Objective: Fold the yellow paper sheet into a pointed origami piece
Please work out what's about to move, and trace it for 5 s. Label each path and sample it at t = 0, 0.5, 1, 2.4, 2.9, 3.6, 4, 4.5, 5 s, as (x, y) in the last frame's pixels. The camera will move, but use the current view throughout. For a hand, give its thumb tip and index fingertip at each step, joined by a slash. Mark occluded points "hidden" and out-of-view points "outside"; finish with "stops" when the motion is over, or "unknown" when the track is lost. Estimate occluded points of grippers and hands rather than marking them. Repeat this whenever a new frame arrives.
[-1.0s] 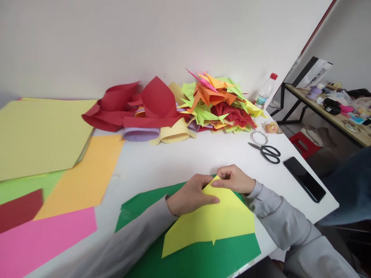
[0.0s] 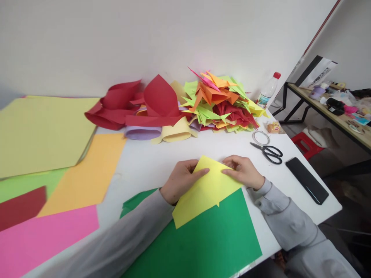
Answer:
left hand: (213, 169)/(211, 171) (205, 167)/(204, 167) (200, 167)/(204, 171) (200, 170)/(209, 163) (201, 169)/(204, 161) (200, 168)/(203, 160) (203, 169)/(206, 166) (206, 176)/(210, 167) (205, 176)/(208, 164)
right hand: (220, 171)/(221, 164) (199, 220)/(201, 175) (201, 222)/(202, 182) (221, 190)/(229, 171) (198, 189)/(207, 168) (207, 190)/(213, 174) (212, 185)/(211, 175) (216, 187)/(215, 176) (212, 185)/(213, 169)

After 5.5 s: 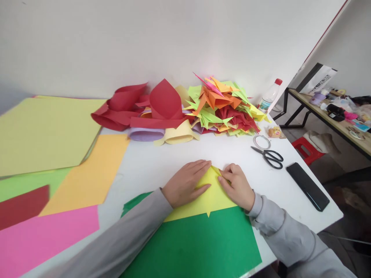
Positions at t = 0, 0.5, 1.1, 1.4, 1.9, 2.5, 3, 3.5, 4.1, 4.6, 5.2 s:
folded yellow paper sheet: (209, 194) (210, 195) (210, 194) (210, 194) (210, 198) (209, 198) (209, 197) (210, 197) (215, 195) (218, 197) (218, 197)
left hand: (209, 183)/(214, 164) (210, 183)/(216, 166) (211, 183)/(215, 165) (210, 182)/(212, 162) (210, 186)/(213, 167) (209, 187)/(212, 166) (210, 189)/(212, 165) (211, 188)/(213, 165) (212, 189)/(221, 165) (216, 194)/(223, 169) (217, 195)/(223, 168)
right hand: (219, 177)/(216, 177) (211, 181)/(216, 177) (212, 177)/(216, 179) (209, 183)/(215, 177) (211, 185)/(217, 184) (208, 191)/(214, 185) (208, 189)/(214, 184) (211, 185)/(215, 185) (217, 180)/(216, 180) (218, 183)/(220, 182) (217, 186)/(222, 181)

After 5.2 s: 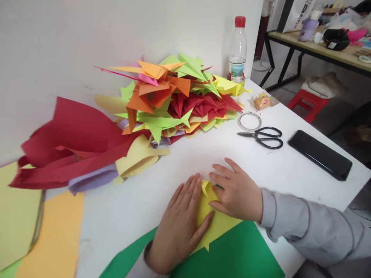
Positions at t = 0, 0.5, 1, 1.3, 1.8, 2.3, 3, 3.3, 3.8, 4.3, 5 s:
left hand: (212, 212)/(206, 180) (214, 210)/(210, 181) (211, 213)/(212, 188) (211, 212)/(213, 186) (211, 211)/(211, 185) (213, 214)/(208, 188) (212, 211)/(204, 185) (210, 211)/(209, 186) stops
right hand: (207, 205)/(213, 192) (210, 197)/(212, 185) (211, 198)/(212, 186) (211, 197)/(211, 188) (212, 197)/(211, 186) (211, 198)/(204, 185) (211, 197)/(205, 185) (216, 190)/(211, 186) (216, 192)/(214, 190) (210, 196)/(204, 187) (204, 203)/(205, 184)

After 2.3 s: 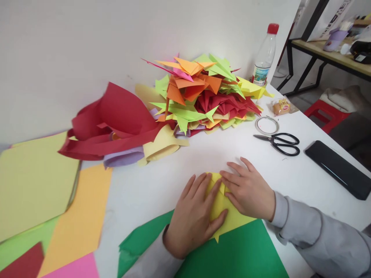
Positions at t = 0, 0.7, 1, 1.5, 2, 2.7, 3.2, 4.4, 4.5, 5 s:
left hand: (224, 208)/(221, 183) (223, 206)/(218, 180) (222, 205)/(222, 181) (222, 206)/(225, 182) (223, 206)/(222, 184) (226, 207)/(223, 183) (224, 215)/(228, 189) (223, 212)/(224, 187) (225, 212)/(224, 187) (215, 200)/(214, 175)
right hand: (224, 193)/(218, 180) (224, 192)/(219, 180) (230, 186)/(224, 181) (229, 188)/(226, 186) (224, 190)/(218, 181) (218, 196)/(220, 178) (232, 184)/(223, 178) (231, 184)/(222, 184) (231, 183)/(222, 184) (221, 187)/(216, 180)

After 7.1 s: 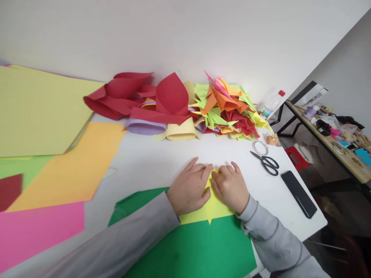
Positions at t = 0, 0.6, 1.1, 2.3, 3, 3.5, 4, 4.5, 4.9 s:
left hand: (208, 185)/(215, 168) (209, 186)/(216, 176) (211, 186)/(214, 175) (211, 188)/(220, 177) (210, 188)/(221, 177) (208, 184)/(212, 173) (209, 185)/(215, 171) (209, 185)/(215, 171) (207, 185)/(212, 167)
right hand: (211, 180)/(213, 176) (223, 186)/(219, 183) (215, 174)/(212, 170) (228, 182)/(221, 178) (226, 198)/(216, 194) (224, 171)/(212, 167) (218, 182)/(214, 182) (225, 195)/(217, 192) (217, 176)/(210, 173)

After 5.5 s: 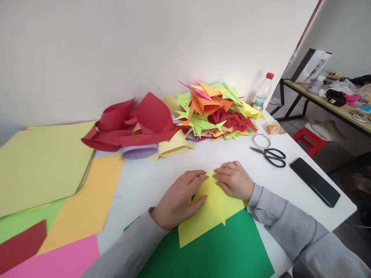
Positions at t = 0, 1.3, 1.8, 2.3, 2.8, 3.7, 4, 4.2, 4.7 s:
folded yellow paper sheet: (214, 203) (213, 201) (213, 200) (214, 213) (217, 215) (215, 214) (214, 212) (214, 212) (218, 206)
left hand: (204, 192)/(211, 179) (211, 199)/(205, 192) (209, 199)/(205, 192) (207, 209)/(200, 202) (211, 201)/(204, 206) (208, 197)/(204, 205) (206, 194)/(204, 204) (205, 193)/(204, 205) (206, 202)/(208, 206)
right hand: (216, 182)/(213, 178) (218, 183)/(210, 179) (217, 182)/(208, 179) (217, 191)/(216, 190) (220, 193)/(213, 186) (220, 191)/(210, 180) (218, 191)/(209, 176) (218, 189)/(210, 175) (214, 180)/(210, 178)

